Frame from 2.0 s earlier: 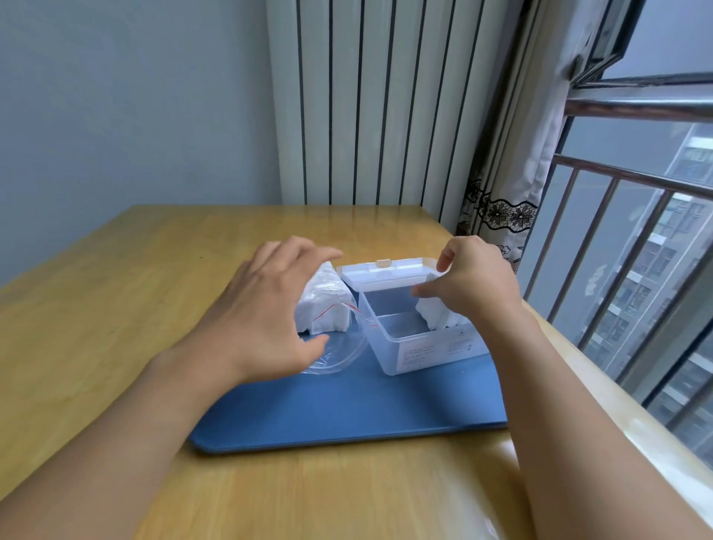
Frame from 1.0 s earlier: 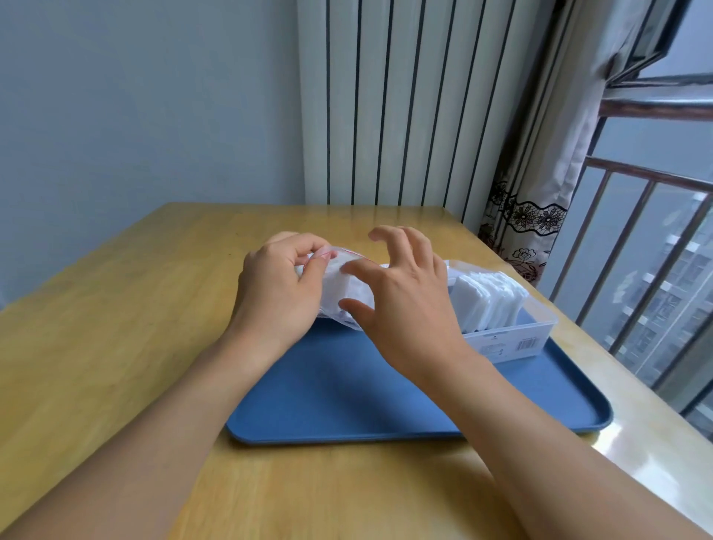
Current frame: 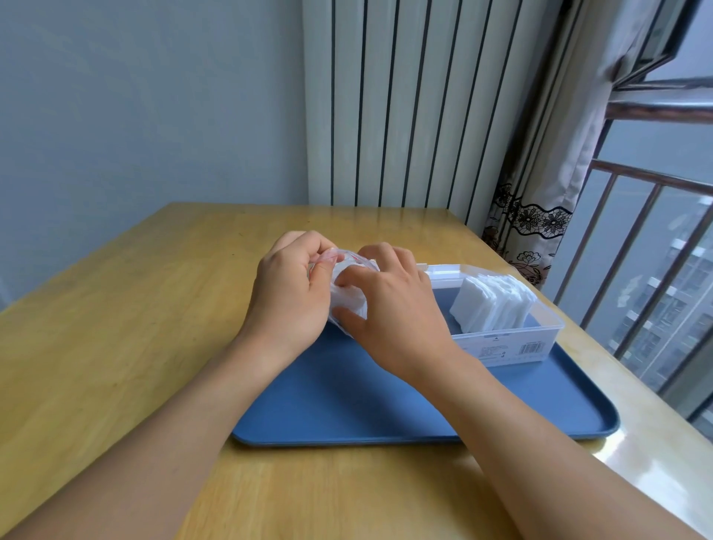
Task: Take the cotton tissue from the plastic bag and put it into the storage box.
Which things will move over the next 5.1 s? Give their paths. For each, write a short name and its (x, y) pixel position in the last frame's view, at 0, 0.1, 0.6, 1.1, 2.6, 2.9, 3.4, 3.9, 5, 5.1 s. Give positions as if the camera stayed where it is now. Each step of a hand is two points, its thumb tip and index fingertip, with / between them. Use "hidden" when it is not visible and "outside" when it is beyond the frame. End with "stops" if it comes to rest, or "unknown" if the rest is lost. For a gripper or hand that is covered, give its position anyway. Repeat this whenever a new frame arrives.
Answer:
clear plastic zip bag of cotton tissues: (344, 289) (343, 286) (373, 327) (373, 327) (373, 327) (371, 314) (364, 292) (352, 299) (362, 310) (374, 313)
white cotton tissue stack: (352, 298) (352, 297) (388, 235) (360, 250) (464, 312) hidden hidden hidden hidden hidden
white cotton tissue stack: hidden hidden hidden hidden hidden hidden hidden (365, 305) (417, 237) (393, 242)
left hand: (325, 252)/(336, 263) (324, 252)/(334, 264) (342, 254)/(348, 217) (360, 262)/(345, 209) (350, 320)/(376, 252) (353, 292)/(355, 248) (336, 256)/(340, 256) (325, 298)/(339, 265) (362, 285)/(361, 248) (371, 250)/(364, 219)
right hand: (336, 307)/(338, 281) (340, 310)/(339, 290) (386, 245)/(377, 220) (344, 248)/(358, 220) (442, 282)/(472, 283) (386, 278)/(403, 296) (369, 301)/(370, 272) (366, 304)/(363, 275) (417, 247)/(401, 233) (392, 248)/(377, 238)

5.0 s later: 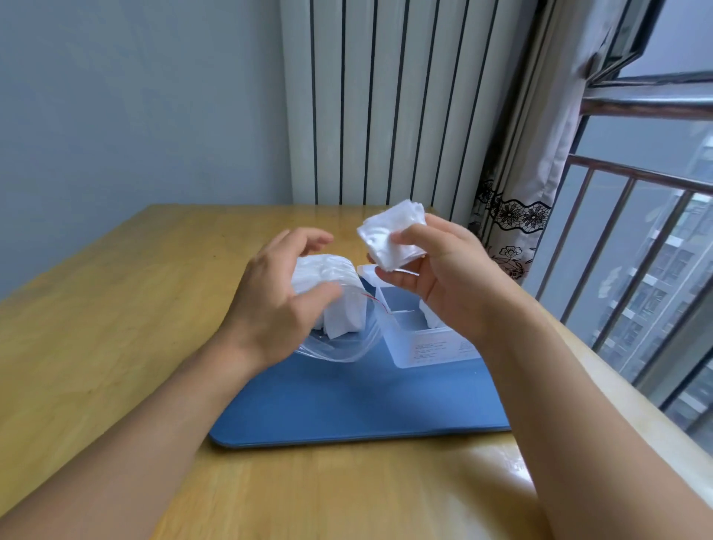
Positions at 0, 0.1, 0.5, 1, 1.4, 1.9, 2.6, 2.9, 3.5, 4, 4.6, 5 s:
clear plastic zip bag of cotton tissues: (336, 308) (346, 312) (346, 312) (346, 312) (346, 312) (318, 291) (320, 284) (325, 282) (321, 287) (323, 292) (313, 282) (341, 320)
white cotton tissue stack: (392, 235) (368, 240) (357, 250) (420, 295) (425, 312) hidden hidden hidden hidden hidden hidden hidden
white cotton tissue stack: hidden hidden hidden hidden hidden hidden hidden hidden (340, 293) (338, 298) (328, 271) (365, 223)
left hand: (338, 284)/(337, 247) (343, 249)/(338, 217) (355, 257)/(327, 205) (380, 325)/(376, 283) (316, 315)/(347, 263) (302, 251)/(302, 266) (294, 283)/(311, 268) (300, 255)/(306, 269) (297, 254)/(296, 276) (295, 259)/(302, 273) (288, 250)/(281, 271) (334, 261)/(332, 240)
right hand: (392, 245)/(378, 231) (368, 247)/(353, 237) (366, 242)/(358, 246) (422, 283)/(433, 280) (400, 284)/(426, 275) (332, 307)/(329, 294) (335, 294)/(331, 253) (327, 299)/(326, 262) (327, 290)/(328, 276) (328, 302)/(322, 279) (328, 273)/(330, 258) (366, 237)/(357, 219)

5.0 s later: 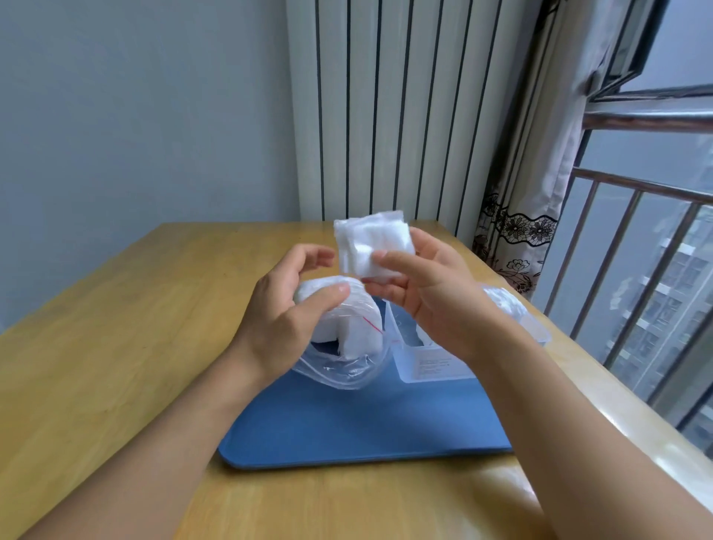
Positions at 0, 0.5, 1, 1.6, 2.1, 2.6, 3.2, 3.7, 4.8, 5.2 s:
clear plastic zip bag of cotton tissues: (343, 328) (343, 328) (343, 328) (343, 328) (343, 328) (343, 328) (344, 334) (347, 317) (321, 314) (342, 343)
white cotton tissue stack: (373, 245) (349, 278) (353, 274) (383, 258) (420, 310) (420, 319) hidden hidden hidden hidden
white cotton tissue stack: hidden hidden hidden hidden hidden hidden hidden hidden (355, 304) (376, 266)
left hand: (344, 283)/(341, 261) (356, 265)/(345, 252) (364, 272)/(359, 272) (361, 279)/(332, 241) (380, 319)/(369, 287) (347, 339)/(360, 288) (337, 288)/(326, 296) (338, 281)/(343, 285) (306, 311)/(301, 272) (346, 273)/(334, 217)
right hand: (374, 258)/(365, 240) (349, 239)/(345, 264) (360, 238)/(353, 257) (394, 259)/(398, 268) (420, 300)/(435, 282) (404, 287)/(440, 287) (355, 312)/(342, 320) (375, 320)/(352, 285) (355, 313)/(358, 293) (380, 265)/(368, 228)

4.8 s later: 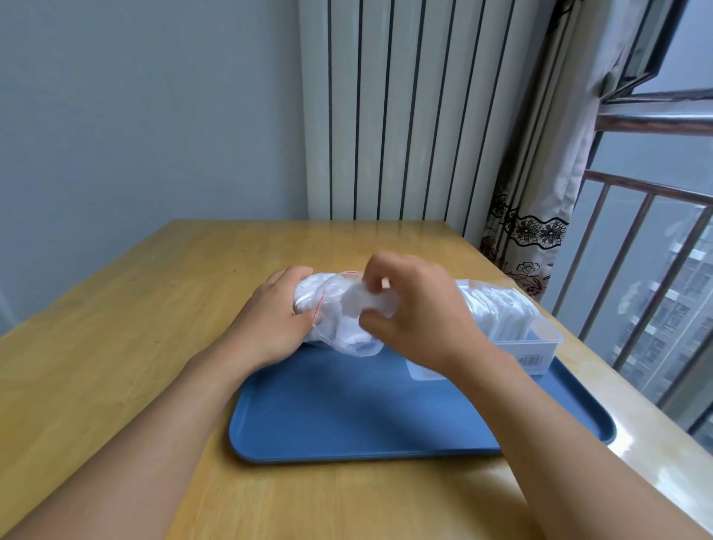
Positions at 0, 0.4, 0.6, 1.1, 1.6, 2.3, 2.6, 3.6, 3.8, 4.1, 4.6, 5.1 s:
clear plastic storage box: (499, 345) (499, 345) (499, 345) (499, 345) (499, 345) (499, 345) (499, 345) (499, 345) (469, 348) (486, 353) (489, 343) (489, 343)
white cotton tissue stack: (368, 302) (391, 264) (374, 283) (365, 275) (374, 290) (384, 288) (381, 296) (434, 299) (423, 306) (418, 317) (423, 323) (426, 328)
left hand: (316, 309)/(311, 270) (362, 271)/(350, 215) (358, 260)/(345, 216) (362, 280)/(364, 253) (369, 299)/(379, 271) (380, 294)/(371, 268) (384, 296)/(376, 269) (419, 373)/(430, 335) (405, 363)/(428, 340) (410, 356)/(439, 350) (426, 368)/(420, 326) (443, 371)/(432, 334)
right hand: (367, 311)/(370, 291) (393, 264)/(381, 227) (358, 255)/(350, 242) (440, 223)/(437, 231) (407, 321)/(396, 286) (429, 258)/(426, 271) (379, 275)/(390, 283) (442, 287)/(465, 290) (424, 296)/(451, 301) (428, 314)/(444, 305) (448, 270)/(440, 295) (420, 311)/(427, 303)

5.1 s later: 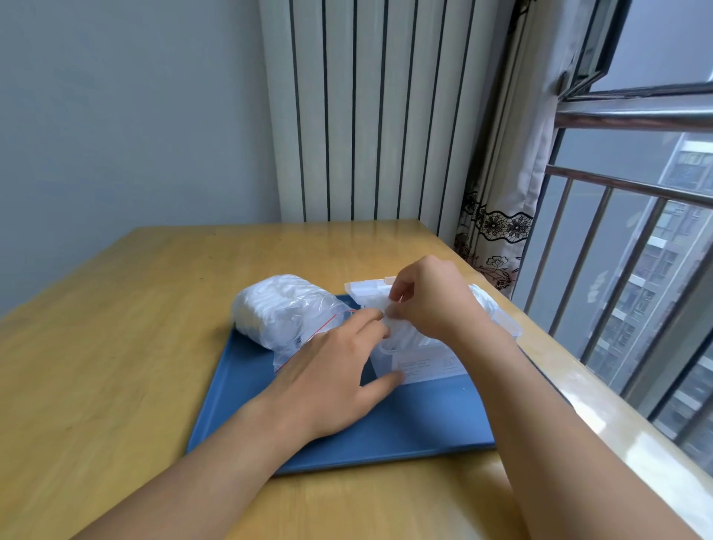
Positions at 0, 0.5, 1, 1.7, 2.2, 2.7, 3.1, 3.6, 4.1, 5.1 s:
white cotton tissue stack: hidden hidden hidden hidden hidden (333, 328) (348, 274) (394, 250) (381, 283) hidden
left hand: (408, 372)/(398, 335) (293, 295)/(255, 265) (304, 326)/(286, 291) (284, 318)/(295, 299) (284, 315)/(297, 305) (285, 317)/(291, 298) (278, 274)/(262, 230) (354, 304)/(340, 252) (425, 353)/(396, 328) (422, 368)/(408, 354)
right hand: (389, 311)/(395, 304) (338, 331)/(325, 311) (328, 332)/(326, 300) (336, 328)/(322, 294) (329, 334)/(314, 288) (332, 333)/(330, 329) (353, 275)/(354, 242) (389, 238)/(381, 239) (375, 269)/(372, 290) (399, 320)/(398, 303)

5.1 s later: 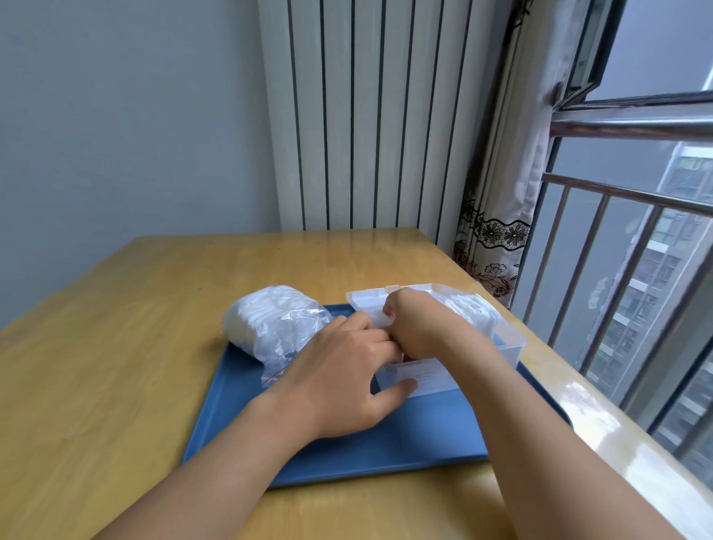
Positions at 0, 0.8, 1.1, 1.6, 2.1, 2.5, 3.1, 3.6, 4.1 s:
clear plastic zip bag of cotton tissues: (278, 327) (278, 327) (278, 327) (278, 327) (278, 327) (274, 334) (288, 361) (293, 359) (283, 322)
clear plastic storage box: (440, 360) (433, 366) (435, 356) (434, 355) (438, 344) stops
white cotton tissue stack: hidden (380, 346) (378, 322) (386, 329) hidden hidden hidden hidden hidden
white cotton tissue stack: hidden hidden hidden hidden hidden hidden (300, 359) (304, 362) (380, 263)
left hand: (417, 379)/(403, 365) (413, 360)/(371, 352) (416, 367)/(387, 344) (410, 362)/(375, 339) (259, 263)/(245, 266) (260, 297)/(261, 317) (271, 305)/(274, 315) (276, 307)/(273, 321) (227, 291)/(227, 308)
right hand: (395, 330)/(394, 313) (385, 338)/(385, 349) (389, 346)/(391, 343) (406, 320)/(410, 340) (336, 352)/(320, 355) (311, 346)/(311, 323) (283, 379)/(292, 345) (294, 381)/(295, 335) (367, 264)/(362, 260)

